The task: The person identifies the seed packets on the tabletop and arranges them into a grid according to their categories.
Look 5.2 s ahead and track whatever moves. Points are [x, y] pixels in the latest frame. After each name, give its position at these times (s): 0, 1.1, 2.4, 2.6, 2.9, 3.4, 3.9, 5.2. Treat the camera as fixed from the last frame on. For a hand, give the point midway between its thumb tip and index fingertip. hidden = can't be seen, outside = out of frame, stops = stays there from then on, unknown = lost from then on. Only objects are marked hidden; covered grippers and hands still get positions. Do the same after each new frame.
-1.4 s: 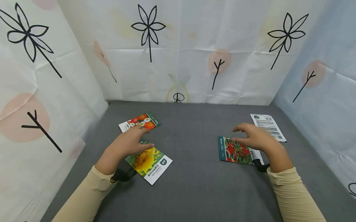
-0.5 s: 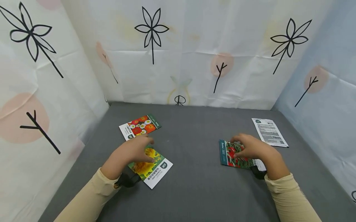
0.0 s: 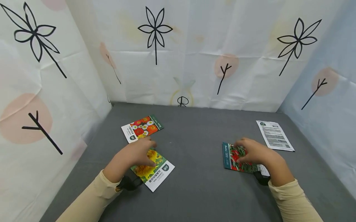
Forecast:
left hand: [155, 159] [154, 163] [153, 166] [153, 166] [153, 166] [155, 164] stops

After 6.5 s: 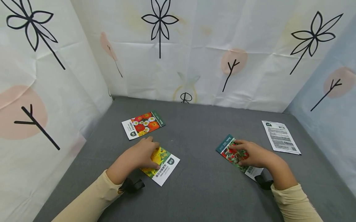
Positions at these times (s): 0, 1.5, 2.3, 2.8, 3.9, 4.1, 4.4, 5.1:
red chili pepper seed packet: [241, 157] [238, 153] [237, 151] [235, 151] [234, 150] [233, 150] [232, 150] [229, 152]
right hand: [233, 158] [232, 156] [229, 153] [228, 153] [226, 152] [225, 152] [224, 152] [221, 153]

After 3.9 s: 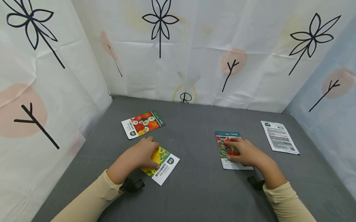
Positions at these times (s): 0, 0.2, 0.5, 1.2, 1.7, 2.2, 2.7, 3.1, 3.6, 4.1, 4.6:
red chili pepper seed packet: [233, 150] [233, 150] [232, 150] [228, 151] [226, 152] [223, 152] stops
yellow flower seed packet: [157, 162] [157, 162] [157, 162] [157, 162] [157, 161] [159, 161] [160, 161] [161, 161] [161, 161] [162, 160] [164, 158]
right hand: [226, 152] [225, 152] [223, 152] [220, 153] [218, 153] [215, 154] stops

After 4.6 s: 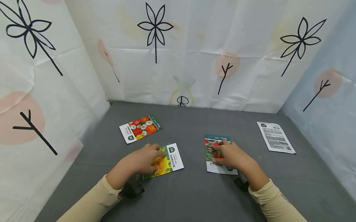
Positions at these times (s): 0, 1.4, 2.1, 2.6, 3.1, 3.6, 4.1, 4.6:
yellow flower seed packet: [161, 161] [167, 162] [168, 161] [172, 157] [175, 156] [177, 156] [181, 155] [185, 154]
left hand: [160, 165] [168, 167] [172, 166] [177, 163] [180, 162] [183, 161] [187, 160] [190, 160]

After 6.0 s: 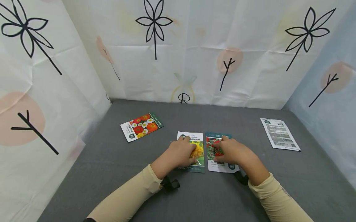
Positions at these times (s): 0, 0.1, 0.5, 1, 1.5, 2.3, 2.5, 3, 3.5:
right hand: [213, 156] [213, 156] [214, 151] [222, 139] [241, 123] [272, 123] [275, 126] [273, 132] [273, 137]

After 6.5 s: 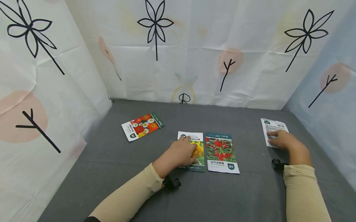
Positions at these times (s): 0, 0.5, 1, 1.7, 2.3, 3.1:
white seed packet with printed text: hidden hidden hidden [261, 127] [256, 126] [251, 125]

